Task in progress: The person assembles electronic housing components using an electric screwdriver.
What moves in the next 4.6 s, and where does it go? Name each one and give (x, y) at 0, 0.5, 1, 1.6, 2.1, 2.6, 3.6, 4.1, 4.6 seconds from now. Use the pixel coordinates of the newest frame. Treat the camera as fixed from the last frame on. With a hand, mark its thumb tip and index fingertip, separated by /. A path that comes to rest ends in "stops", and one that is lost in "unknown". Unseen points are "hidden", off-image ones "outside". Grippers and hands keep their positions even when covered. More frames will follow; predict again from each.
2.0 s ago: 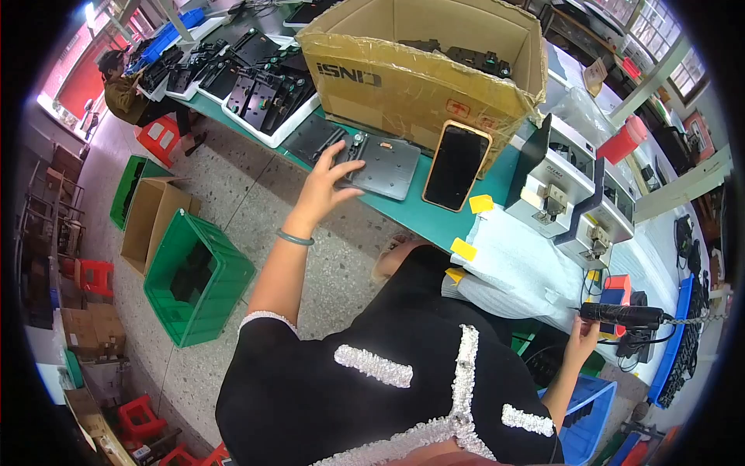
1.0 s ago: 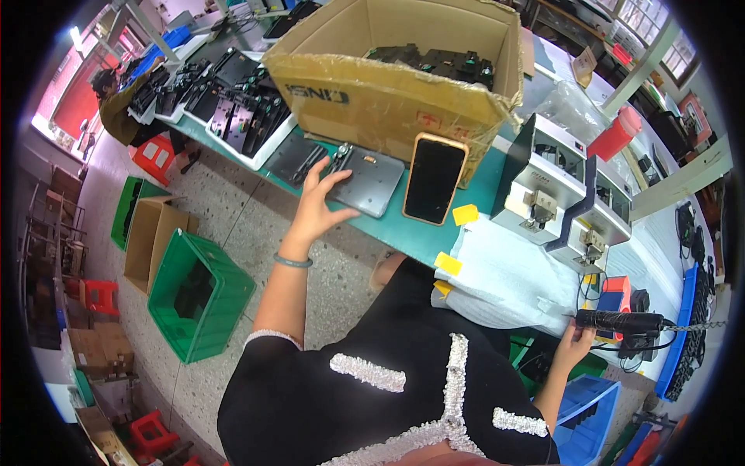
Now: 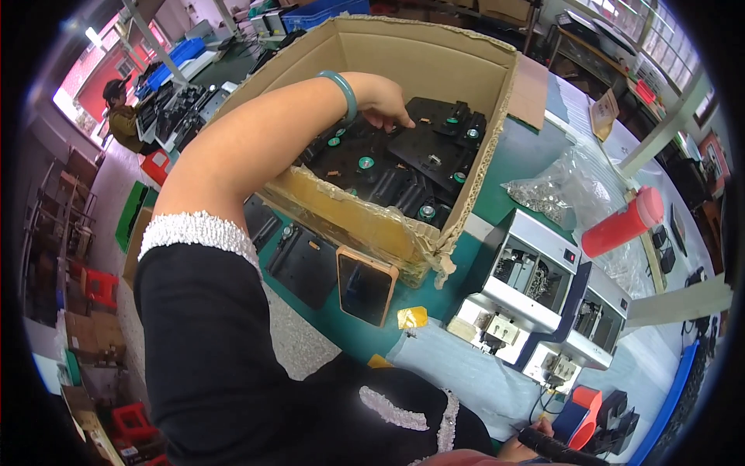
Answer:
black plastic housing plate: (435, 140) (441, 144) (405, 68) (435, 389) (462, 388) (457, 382) stops
black electric screwdriver: (556, 450) (551, 442) (573, 439) (564, 450) stops
small copper connector: (425, 121) hidden hidden (401, 426) (449, 417) (445, 410) (445, 410) (444, 409) (451, 397)
left hand: (416, 126)/(394, 126) (416, 135)/(410, 133) (373, 43)/(383, 46) (481, 386)/(488, 376) (475, 375)/(488, 371) (429, 370)/(441, 357) stops
right hand: (530, 425)/(534, 424) (540, 424)/(544, 420) (542, 416)/(547, 412) (470, 458)/(471, 438) (464, 411)/(458, 406) (442, 429)/(439, 422) (475, 369)/(481, 367) (464, 381)/(466, 376) (472, 371)/(473, 365)

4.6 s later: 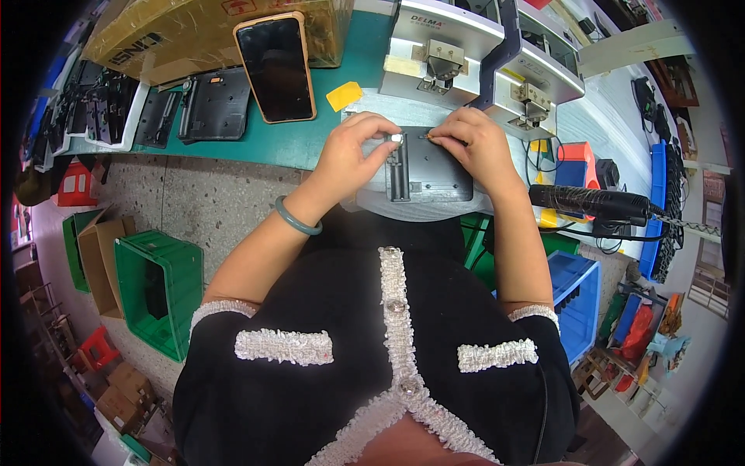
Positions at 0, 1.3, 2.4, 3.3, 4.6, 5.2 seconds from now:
black electric screwdriver: (588, 203) (623, 112) (612, 105) (523, 97) (610, 102) (539, 105)
left hand: (392, 145)/(395, 133) (422, 138)/(421, 135) (425, 141)/(424, 139) (427, 142)/(426, 138) (425, 144)/(425, 142) (425, 149)/(431, 125)
right hand: (439, 142)/(437, 134) (663, 160)/(642, 87) (641, 150)/(609, 69) (544, 133)/(501, 63) (646, 123)/(614, 66) (575, 151)/(522, 69)

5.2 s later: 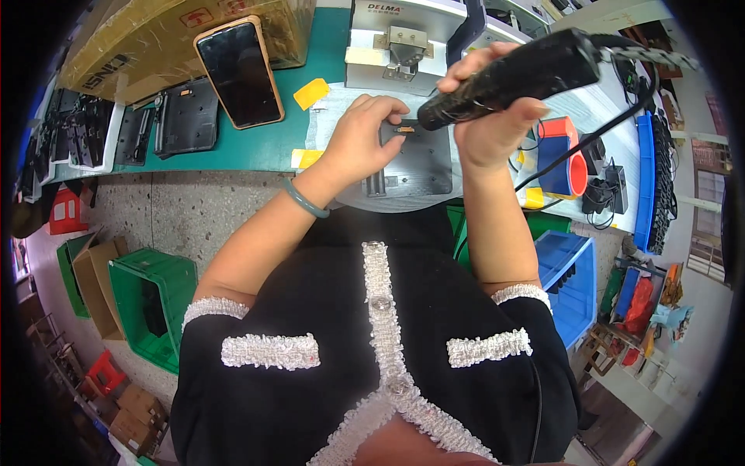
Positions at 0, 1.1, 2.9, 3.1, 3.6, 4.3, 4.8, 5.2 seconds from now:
black electric screwdriver: (508, 79) (472, 67) (488, 2) (486, 0) (429, 6) (438, 46) (423, 50) (413, 53)
left hand: (399, 139)/(402, 113) (403, 141)/(406, 113) (369, 140)/(365, 131) (370, 141)/(365, 131) (366, 140)/(364, 128) (368, 139)/(362, 109) stops
right hand: (551, 122)/(487, 44) (493, 97)/(446, 44) outside outside outside (482, 72)/(411, 17) (447, 94)/(391, 34) (416, 108)/(376, 47)

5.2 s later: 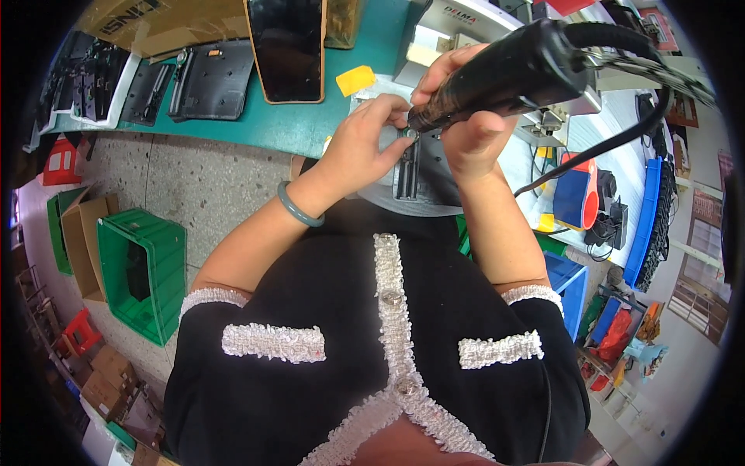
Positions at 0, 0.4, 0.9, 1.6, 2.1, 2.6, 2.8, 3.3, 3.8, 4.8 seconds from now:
black plastic housing plate: (434, 167) (436, 161) (437, 162) (439, 162) (435, 164) (435, 165) (434, 166) (435, 168) (441, 160) (196, 158)
black electric screwdriver: (498, 77) (601, 52) (579, 41) (553, 101) (511, 114) (507, 117) (503, 120) (522, 126) (591, 192) (594, 208)
left hand: (406, 140)/(405, 109) (407, 139)/(415, 127) (406, 138)/(414, 125) (398, 140)/(415, 122) (401, 139)/(415, 124) (401, 139)/(415, 125) (401, 140)/(414, 124) (399, 143)/(414, 124) (413, 189)/(405, 206) (200, 172)/(201, 143)
right hand: (503, 140)/(450, 54) (659, 96)/(599, 10) (637, 68)/(579, 0) (605, 139)/(539, 44) (566, 157)/(499, 63) (561, 160)/(499, 65) (545, 170)/(486, 69) (541, 180)/(487, 78) (597, 190)/(595, 159) (301, 182)/(288, 159)

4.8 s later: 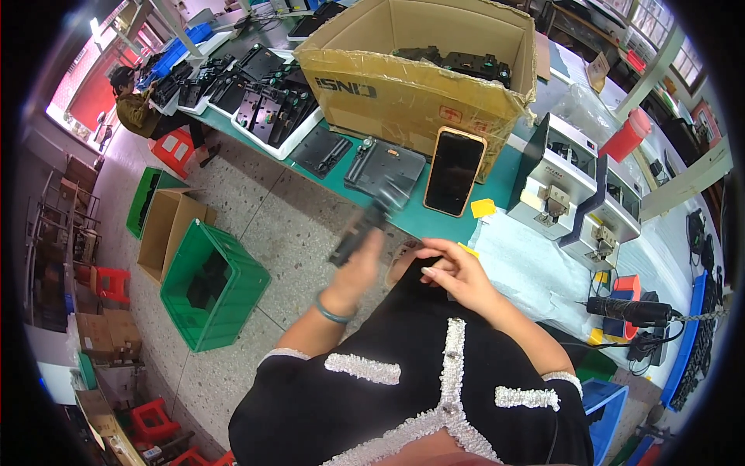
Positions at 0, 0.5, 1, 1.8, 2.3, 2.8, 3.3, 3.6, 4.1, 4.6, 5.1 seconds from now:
black plastic housing plate: (368, 221) (387, 171) stops
black plastic housing plate: hidden hidden hidden (474, 65) (477, 69) (471, 40) (589, 76) (551, 266) (537, 280) stops
small copper connector: hidden hidden hidden (465, 65) hidden hidden hidden hidden (532, 259) (536, 260) (541, 262)
round green circuit board: hidden hidden hidden (485, 65) (481, 66) (478, 38) (591, 89) (543, 296) (512, 283) (515, 279) (519, 263)
left hand: (372, 232)/(378, 213) (365, 184)/(384, 164) (369, 202)/(389, 164) (456, 53)/(456, 38) (453, 76)/(465, 63) (452, 37)/(458, 33) (516, 53)/(567, 50) (525, 252)/(554, 248) (501, 257)/(518, 252) (507, 277)/(513, 271) (513, 253)/(511, 260)
right hand: (432, 269)/(427, 251) (477, 268)/(474, 258) (481, 269)/(480, 261) (515, 284)/(519, 283) (520, 289)/(524, 280) (516, 282)/(520, 279) (545, 274)/(547, 267) (589, 277)/(558, 266) (535, 301)/(531, 294) (513, 318)/(510, 314) (520, 275)/(531, 258)

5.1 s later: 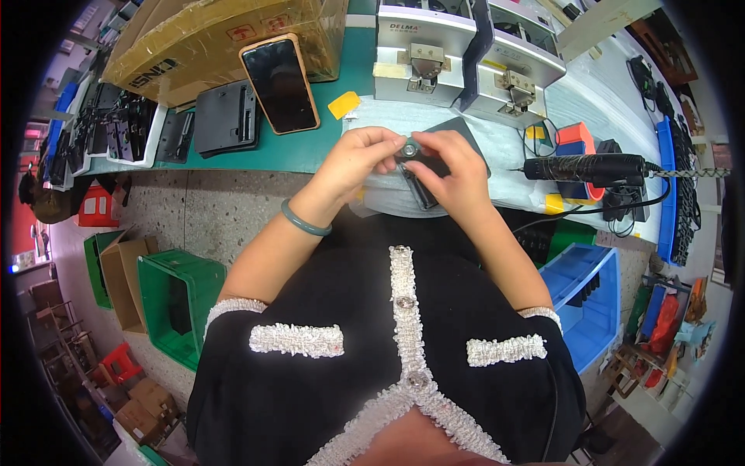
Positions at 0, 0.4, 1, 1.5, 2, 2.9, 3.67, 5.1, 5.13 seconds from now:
black plastic housing plate: (442, 161) (435, 166) (442, 164) (435, 170) stops
black electric screwdriver: (584, 168) (584, 168) (584, 168) (584, 168) (584, 168) (584, 168) (584, 168) (595, 74) (596, 73)
small copper connector: (434, 139) (437, 140) (442, 143) (442, 143) (443, 155) (424, 147) (430, 145) hidden hidden
left hand: (399, 140)/(402, 148) (381, 146)/(388, 137) (399, 163)/(403, 148) (401, 156)/(402, 146) (399, 155)/(402, 145) (397, 157)/(397, 146) (410, 150)/(410, 135) (425, 150)/(424, 149) (425, 150)/(424, 149)
right hand: (417, 162)/(421, 138) (415, 160)/(410, 141) (451, 168)/(453, 121) (444, 193)/(465, 153) (451, 163)/(453, 153) (427, 153)/(437, 147) (557, 198)/(571, 189) (629, 90)/(594, 38) (630, 93)/(594, 39)

